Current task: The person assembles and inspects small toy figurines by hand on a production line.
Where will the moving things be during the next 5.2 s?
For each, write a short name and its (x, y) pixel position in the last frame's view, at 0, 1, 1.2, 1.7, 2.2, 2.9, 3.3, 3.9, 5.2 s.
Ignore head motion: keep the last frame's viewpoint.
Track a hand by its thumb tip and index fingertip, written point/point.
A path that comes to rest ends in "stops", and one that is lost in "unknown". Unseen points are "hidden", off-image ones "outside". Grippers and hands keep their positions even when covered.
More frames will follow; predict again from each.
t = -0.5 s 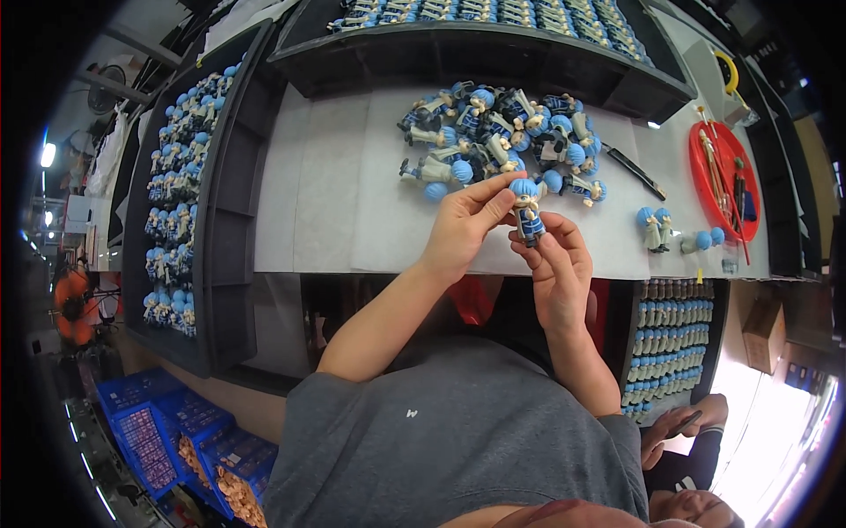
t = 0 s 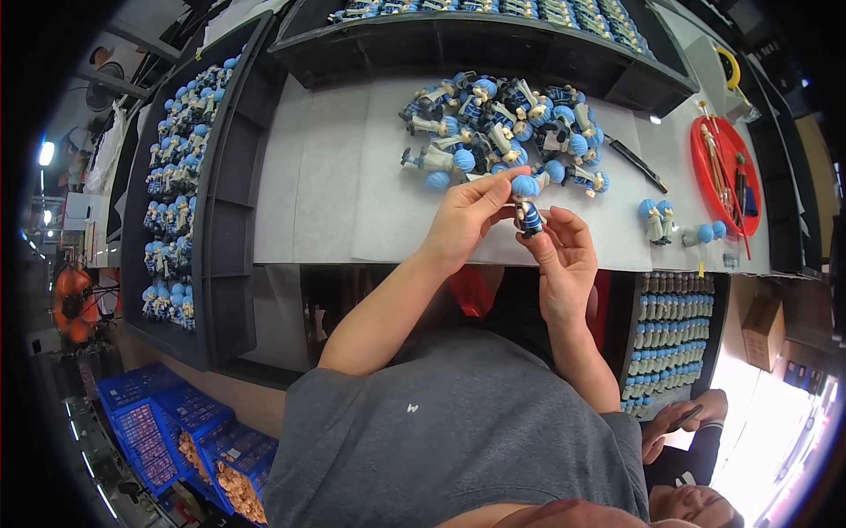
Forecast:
blue-haired toy figurine: (527, 207) (539, 221) (545, 229) (634, 219) stops
blue-haired toy figurine: (588, 180) (588, 180) (588, 180) (588, 180) (593, 187) (527, 220) (540, 214) stops
small red block: hidden hidden hidden (554, 233) (554, 233) (568, 222) (575, 216) hidden hidden
left hand: (510, 186)/(527, 171) (531, 215)/(536, 192) (538, 222)/(538, 208) (544, 236)/(548, 222) (539, 232)/(546, 211) (510, 215)/(526, 210) (533, 225)/(540, 207) stops
right hand: (536, 238)/(550, 210) (543, 244)/(569, 223) (556, 245)/(575, 232) (635, 227)/(646, 225) (587, 201)/(606, 166) (558, 236)/(560, 220) (581, 221)/(581, 208) (557, 212)/(564, 197) (552, 211)/(557, 196)

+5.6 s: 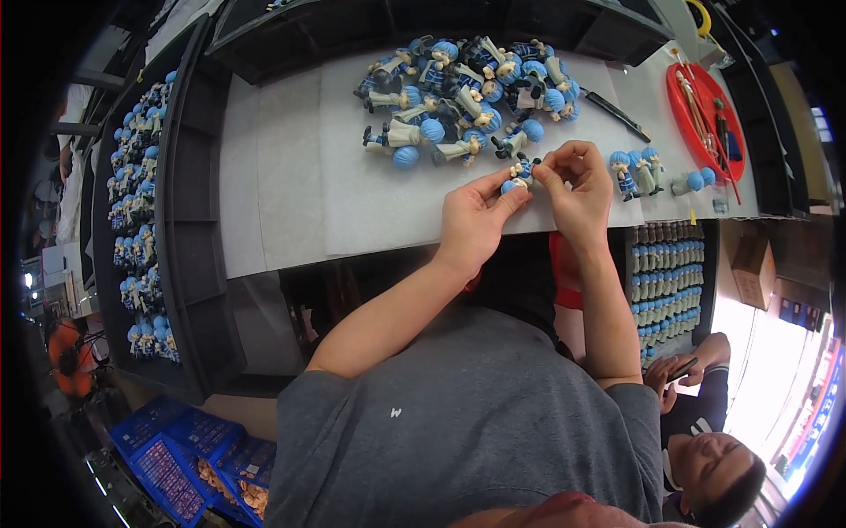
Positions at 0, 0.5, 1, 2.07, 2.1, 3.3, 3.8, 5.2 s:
blue-haired toy figurine: (520, 176) (517, 179) (520, 176) (518, 176) (517, 176) (511, 173) (514, 176) (497, 188)
small red block: hidden hidden hidden (539, 169) (535, 171) (520, 167) (529, 167) (554, 161)
left hand: (522, 192)/(519, 170) (523, 194)/(518, 172) (524, 195)/(519, 172) (516, 189)/(517, 170) (517, 190)/(517, 170) (520, 186)/(518, 168) (521, 186)/(520, 168) (468, 166)/(485, 153)
right hand: (532, 174)/(548, 162) (534, 176)/(556, 168) (534, 174)/(558, 168) (546, 165)/(569, 158) (544, 166)/(567, 159) (528, 167)/(546, 169) (534, 162)/(556, 167) (523, 201)/(506, 181)

